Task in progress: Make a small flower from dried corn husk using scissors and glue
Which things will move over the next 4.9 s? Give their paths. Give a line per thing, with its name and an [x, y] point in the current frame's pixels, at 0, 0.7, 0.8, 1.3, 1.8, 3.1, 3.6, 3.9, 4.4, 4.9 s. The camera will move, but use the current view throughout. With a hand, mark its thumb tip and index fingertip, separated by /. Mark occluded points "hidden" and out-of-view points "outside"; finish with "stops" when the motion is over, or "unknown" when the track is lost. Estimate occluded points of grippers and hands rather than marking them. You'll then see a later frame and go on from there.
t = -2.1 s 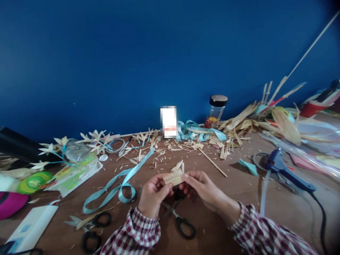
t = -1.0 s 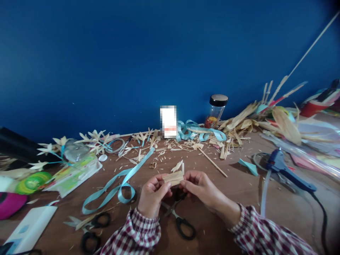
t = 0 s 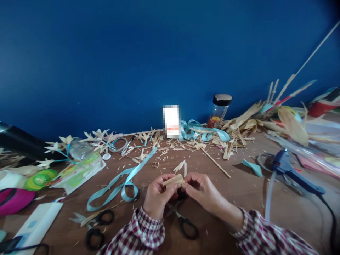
black-handled scissors: [182, 219] [182, 219] [182, 219] [182, 219] [182, 219] [182, 219] [182, 219] [182, 219] [182, 219] [175, 208]
wide corn husk piece: [174, 182] [173, 180] [174, 181] [173, 188] [175, 183] [182, 190] [182, 191] [183, 192] [162, 172] [156, 174]
left hand: [179, 183]/[175, 176] [178, 184]/[174, 175] [178, 184]/[174, 176] [183, 195]/[181, 185] [181, 188]/[176, 180] [178, 192]/[186, 194] [180, 193]/[188, 195] [180, 194]/[188, 196] [159, 174]/[159, 171] [151, 171]/[152, 172]
right hand: [182, 184]/[185, 190] [181, 184]/[184, 191] [181, 183]/[184, 191] [180, 188]/[182, 195] [182, 184]/[188, 191] [186, 185]/[191, 190] [186, 186]/[190, 190] [187, 186]/[191, 190] [177, 221]/[181, 205] [182, 214]/[184, 206]

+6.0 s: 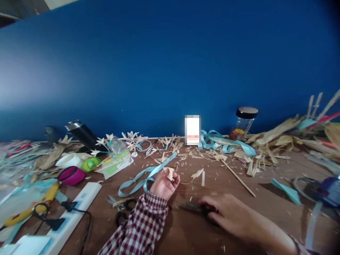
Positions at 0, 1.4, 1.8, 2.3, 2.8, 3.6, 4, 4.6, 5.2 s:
black-handled scissors: hidden [200, 197] [200, 197] [201, 195] [201, 195] [192, 210] [189, 215] [187, 224] [194, 225]
wide corn husk piece: [169, 174] [174, 177] [177, 180] [176, 180] [176, 180] [165, 171] [172, 173] [175, 179] [193, 202]
left hand: [168, 169]/[168, 171] [173, 172]/[170, 172] [177, 175]/[174, 178] [177, 176]/[173, 180] [177, 175]/[172, 179] [164, 167]/[163, 168] [168, 171]/[167, 170] [170, 177]/[169, 175] [190, 196]/[189, 197]

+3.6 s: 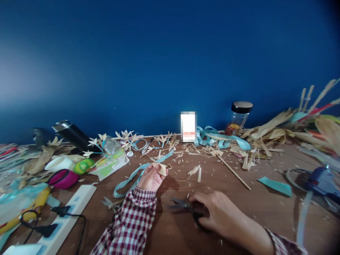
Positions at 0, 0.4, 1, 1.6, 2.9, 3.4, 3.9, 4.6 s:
black-handled scissors: [190, 207] [186, 214] [183, 223] [242, 229] stops
wide corn husk piece: [161, 169] [168, 172] [171, 177] [190, 200] [179, 182] [174, 145] hidden hidden
narrow corn husk strip: hidden hidden hidden hidden [195, 178] [195, 179] [194, 178] [211, 163]
left hand: [159, 165]/[158, 166] [164, 170]/[163, 168] [167, 175]/[165, 173] [187, 193]/[186, 194] [177, 175]/[177, 175] [172, 143]/[173, 143] [179, 127]/[177, 125] [200, 176]/[197, 175]
right hand: [202, 218]/[192, 205] [200, 227]/[191, 210] [198, 238]/[189, 218] [196, 192]/[196, 204] [203, 181]/[204, 188] [202, 182]/[203, 189] [202, 182]/[204, 190] [214, 168]/[213, 172]

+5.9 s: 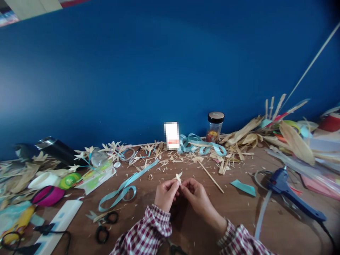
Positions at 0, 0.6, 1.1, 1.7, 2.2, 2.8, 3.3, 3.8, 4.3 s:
black-handled scissors: [174, 247] [174, 247] [174, 247] [174, 247] [174, 247] [174, 247] [174, 247] [174, 247] [149, 247]
narrow corn husk strip: [178, 180] [176, 180] [182, 196] [176, 186] [175, 184] [174, 186] [174, 184] [172, 188] [151, 186]
left hand: [180, 181]/[182, 183] [179, 182]/[178, 184] [185, 196]/[184, 198] [171, 184]/[171, 187] [174, 181]/[174, 184] [173, 182]/[172, 185] [176, 185]/[176, 187] [174, 190]/[175, 193] [150, 185]/[150, 185]
right hand: [180, 185]/[183, 189] [180, 186]/[181, 188] [182, 183]/[183, 188] [182, 183]/[183, 188] [179, 188]/[180, 193] [176, 193]/[179, 197] [177, 191]/[179, 196] [175, 194]/[178, 201] [170, 215]/[170, 212]

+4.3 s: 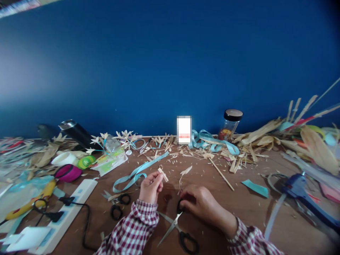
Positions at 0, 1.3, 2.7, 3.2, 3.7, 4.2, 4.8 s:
black-handled scissors: [176, 223] [191, 194] [178, 196] [179, 195] [185, 187] [191, 185] [191, 185]
narrow corn husk strip: [163, 175] [172, 173] [176, 184] [176, 185] [177, 184] [184, 191] [185, 193]
left hand: [164, 174]/[162, 174] [173, 171]/[172, 173] [177, 180]/[175, 185] [178, 180]/[175, 185] [178, 180]/[175, 185] [185, 187]/[180, 191] [186, 190]/[180, 193]
right hand: [181, 203]/[180, 201] [189, 194]/[187, 179] [180, 205]/[176, 194] [180, 202]/[177, 195] [182, 195]/[184, 186] [185, 195]/[188, 183] [186, 196]/[189, 183]

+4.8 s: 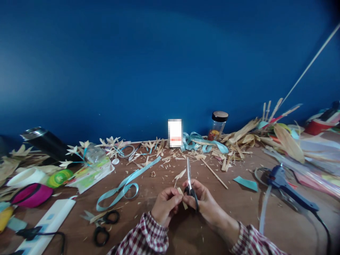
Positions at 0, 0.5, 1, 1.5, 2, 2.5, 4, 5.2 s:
black-handled scissors: [190, 188] [191, 192] [191, 201] [193, 184] [192, 189] [195, 186] [180, 201] [180, 202]
narrow corn husk strip: [183, 198] [187, 207] [193, 219] [184, 203] [188, 210] [188, 207] [172, 190] [171, 190]
left hand: [183, 195]/[177, 199] [183, 202]/[187, 201] [189, 213]/[190, 214] [183, 202]/[178, 205] [186, 204]/[184, 208] [188, 198]/[185, 202] [172, 183]/[171, 189] [172, 184]/[171, 189]
right hand: [184, 202]/[186, 187] [191, 206]/[182, 181] [196, 220]/[180, 190] [187, 196]/[189, 174] [184, 198]/[187, 176] [187, 193]/[191, 172] [176, 212]/[172, 207] [176, 210]/[172, 203]

